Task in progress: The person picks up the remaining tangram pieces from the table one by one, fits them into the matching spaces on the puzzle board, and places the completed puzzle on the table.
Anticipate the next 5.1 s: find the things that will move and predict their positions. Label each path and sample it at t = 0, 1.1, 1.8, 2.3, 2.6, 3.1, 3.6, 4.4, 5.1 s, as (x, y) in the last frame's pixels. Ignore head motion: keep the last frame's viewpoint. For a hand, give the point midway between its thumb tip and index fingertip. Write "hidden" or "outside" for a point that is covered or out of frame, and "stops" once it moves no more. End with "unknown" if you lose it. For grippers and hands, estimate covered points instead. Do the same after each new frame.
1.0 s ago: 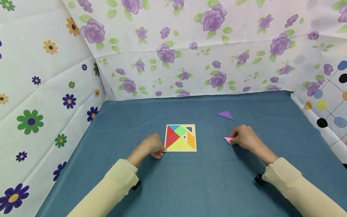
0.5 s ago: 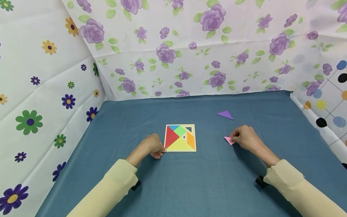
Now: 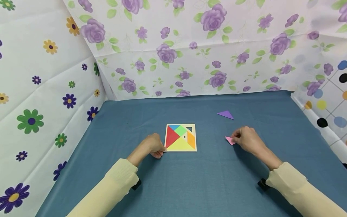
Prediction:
small pink triangle tangram piece: (230, 140) (231, 141) (233, 142) (233, 140) (230, 138) (224, 133) (217, 125) (205, 121) (195, 124)
right hand: (228, 139) (230, 141) (232, 143) (231, 141) (228, 139) (222, 133) (216, 126) (204, 122) (194, 125)

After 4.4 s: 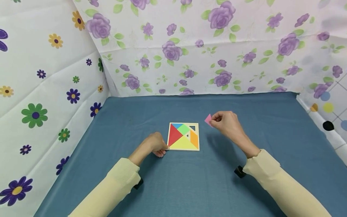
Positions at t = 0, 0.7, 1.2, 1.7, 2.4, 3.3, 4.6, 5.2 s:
small pink triangle tangram piece: (209, 120) (198, 123) (194, 127) (191, 130) (188, 132) stops
right hand: (207, 121) (197, 124) (193, 127) (190, 130) (186, 133) (186, 134) (185, 130) (185, 130)

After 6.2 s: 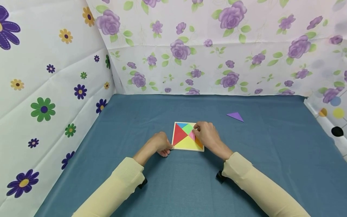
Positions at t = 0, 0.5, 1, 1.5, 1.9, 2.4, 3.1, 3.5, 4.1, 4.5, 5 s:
right hand: (191, 129) (191, 129) (191, 130) (192, 130) (192, 131) (192, 131) (202, 126) (213, 121) (228, 117) (235, 115) (235, 113)

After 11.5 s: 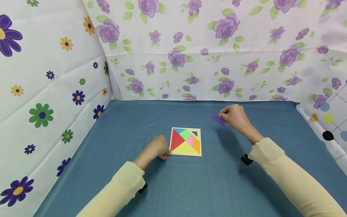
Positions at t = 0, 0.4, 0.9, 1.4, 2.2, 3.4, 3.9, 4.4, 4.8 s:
purple triangle tangram piece: (219, 119) (215, 119) (210, 120) (205, 123) (200, 127) (196, 131) stops
right hand: (216, 115) (212, 115) (208, 116) (203, 119) (198, 123) (194, 126) stops

